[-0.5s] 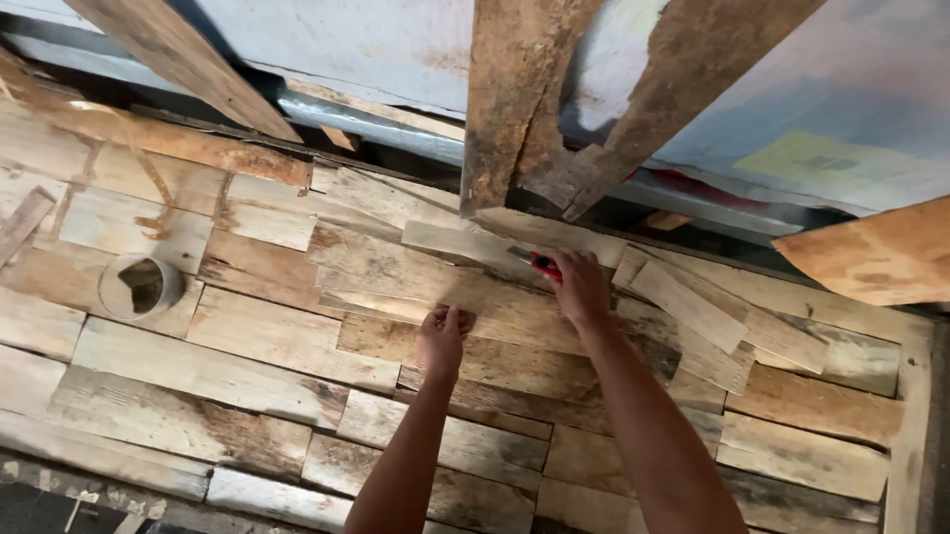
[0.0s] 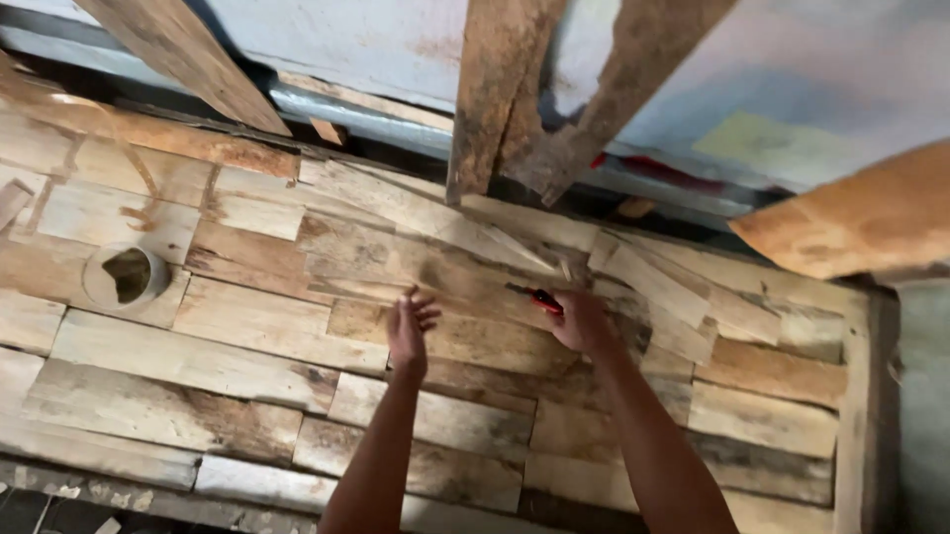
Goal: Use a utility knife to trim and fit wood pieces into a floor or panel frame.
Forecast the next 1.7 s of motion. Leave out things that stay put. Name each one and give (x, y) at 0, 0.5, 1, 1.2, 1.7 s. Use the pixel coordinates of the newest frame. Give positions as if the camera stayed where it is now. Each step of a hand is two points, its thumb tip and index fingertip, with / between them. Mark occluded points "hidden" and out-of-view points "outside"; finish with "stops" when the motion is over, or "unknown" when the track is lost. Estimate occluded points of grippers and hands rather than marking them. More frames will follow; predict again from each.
red utility knife: (540, 300) (529, 393) (613, 492) (654, 521) outside
thin pale wood strip: (487, 282) (521, 361) (602, 468) (650, 507) outside
left hand: (403, 298)/(416, 288) (455, 355)/(458, 357) (523, 442)/(519, 425) (572, 480)/(563, 467) (650, 525)/(643, 515)
right hand: (552, 314)/(551, 308) (538, 404)/(549, 369) (623, 516)/(634, 473) outside/(678, 503) outside

